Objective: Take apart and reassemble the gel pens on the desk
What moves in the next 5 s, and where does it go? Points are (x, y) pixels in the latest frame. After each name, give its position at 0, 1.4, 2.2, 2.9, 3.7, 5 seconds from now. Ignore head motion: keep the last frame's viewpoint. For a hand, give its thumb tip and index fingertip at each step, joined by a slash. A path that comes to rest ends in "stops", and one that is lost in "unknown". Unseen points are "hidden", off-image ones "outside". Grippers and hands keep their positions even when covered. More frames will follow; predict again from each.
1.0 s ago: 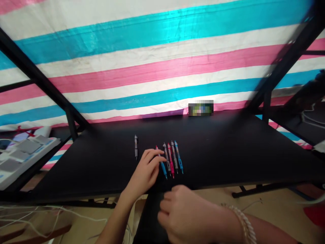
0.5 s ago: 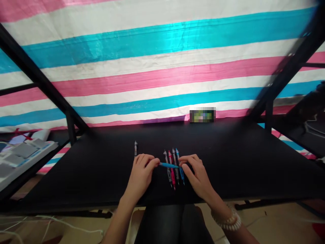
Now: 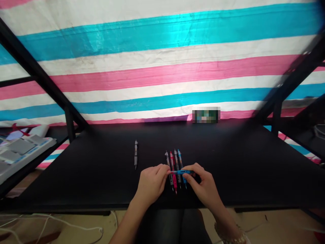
left hand: (168, 171)/(169, 173) (156, 173)/(155, 174) (154, 172)/(154, 173) (147, 168)/(146, 170) (155, 172)/(155, 173) (155, 174)/(157, 176)
right hand: (184, 173)/(181, 174) (191, 170)/(189, 179) (194, 168)/(194, 183) (205, 172)/(204, 170) (192, 173)/(191, 183) (194, 172)/(196, 192)

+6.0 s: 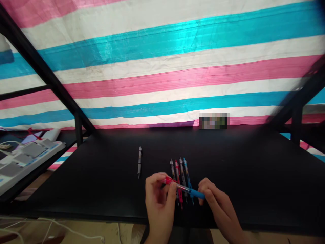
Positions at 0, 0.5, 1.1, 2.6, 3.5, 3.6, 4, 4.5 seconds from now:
pink gel pen with blue grip: (185, 189) (184, 183) (148, 159) (143, 161) stops
grey gel pen: (174, 179) (174, 179) (174, 179) (174, 179) (174, 179) (174, 179) (171, 190) (181, 187)
left hand: (171, 182)/(164, 178) (175, 175)/(165, 172) (149, 144)/(143, 138) (144, 150)/(143, 143) (165, 187)/(181, 185) (164, 187)/(182, 180) (164, 185)/(174, 189) (168, 186)/(179, 183)
right hand: (204, 188)/(203, 208) (203, 187)/(203, 210) (206, 184)/(206, 203) (206, 185)/(209, 203) (205, 184)/(207, 202) (206, 184)/(208, 202) (203, 184)/(205, 199) (204, 181)/(205, 201)

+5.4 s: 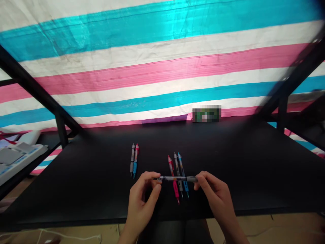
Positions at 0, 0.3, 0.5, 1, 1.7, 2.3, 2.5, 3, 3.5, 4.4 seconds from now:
grey gel pen: (176, 178) (174, 183) (172, 182) (173, 186) (173, 184) (176, 182) (176, 184) (176, 185) (175, 187) (171, 186)
left hand: (158, 183)/(159, 175) (154, 182)/(154, 179) (151, 183)/(151, 181) (152, 183)/(151, 182) (151, 182)/(152, 182) (144, 180)/(144, 182) (145, 181)/(144, 183) (147, 180)/(148, 185) (152, 178)/(151, 186) (149, 177)/(147, 188)
right hand: (197, 175)/(197, 191) (195, 179)/(197, 195) (192, 182)/(190, 186) (195, 179)/(192, 190) (195, 180)/(195, 189) (209, 182)/(211, 182) (210, 182)/(211, 183) (201, 184)/(201, 185) (196, 186)/(192, 194) (195, 185)/(191, 191)

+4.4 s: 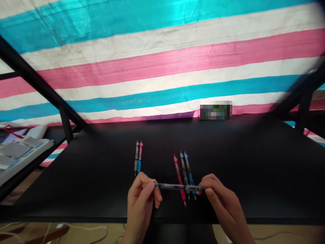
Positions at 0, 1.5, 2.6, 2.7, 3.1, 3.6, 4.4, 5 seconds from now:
pink gel pen with blue grip: (140, 158) (140, 158) (140, 158) (140, 158) (140, 158) (140, 158) (140, 160) (144, 181)
grey gel pen: (178, 187) (146, 158) (144, 159) (144, 159) (144, 158) (143, 161) (145, 160) (147, 176)
grey gel pen: (137, 157) (137, 157) (137, 157) (137, 157) (137, 157) (137, 157) (135, 162) (140, 185)
left hand: (154, 178)/(152, 189) (141, 146)/(131, 136) (145, 146)/(141, 139) (146, 146)/(141, 139) (145, 146)/(140, 137) (145, 146)/(141, 140) (144, 149)/(145, 145) (147, 160)/(150, 155)
right hand: (203, 187)/(199, 194) (202, 189)/(196, 187) (202, 191)/(198, 191) (202, 191)/(198, 191) (203, 190)/(198, 191) (203, 189)/(197, 192) (204, 189)/(198, 192) (205, 188)/(200, 191)

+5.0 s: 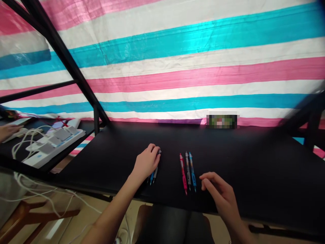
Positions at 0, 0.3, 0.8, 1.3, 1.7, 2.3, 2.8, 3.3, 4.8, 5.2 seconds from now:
pink gel pen with blue grip: (153, 171) (155, 162) stops
pink gel pen: (183, 174) (183, 174) (182, 177) (182, 178) (184, 176) (185, 179) (185, 180) (185, 179) (191, 177) (191, 177)
grey gel pen: (150, 174) (153, 161) stops
left hand: (158, 154)/(161, 150) (177, 176)/(188, 173) (183, 179)/(190, 179) (173, 174)/(182, 175) (172, 175)/(173, 169) (164, 175)/(163, 175) (165, 174)/(165, 174) (164, 175)/(165, 175) (160, 171)/(159, 172) (161, 171)/(160, 173)
right hand: (204, 179)/(200, 182) (205, 178)/(200, 181) (199, 180)/(197, 186) (199, 179)/(198, 187) (205, 176)/(204, 188) (202, 181)/(201, 180) (206, 178)/(207, 195) (206, 178)/(206, 191) (226, 181)/(225, 181) (224, 182)/(224, 182)

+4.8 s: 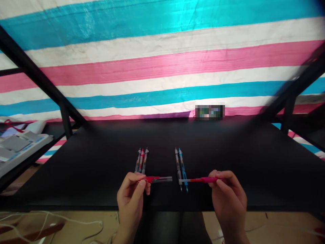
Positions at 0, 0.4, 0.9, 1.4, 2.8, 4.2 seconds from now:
pink gel pen: (181, 180) (181, 180) (179, 181) (175, 180) (173, 180) (151, 154)
left hand: (144, 179)/(144, 180) (145, 179)/(145, 180) (146, 179)/(146, 180) (152, 180)/(152, 181) (149, 180)/(149, 181) (153, 140)/(147, 128)
right hand: (218, 179)/(217, 179) (216, 179)/(216, 180) (213, 178)/(212, 180) (196, 180)/(195, 182) (192, 181)/(190, 183) (196, 178)/(191, 179)

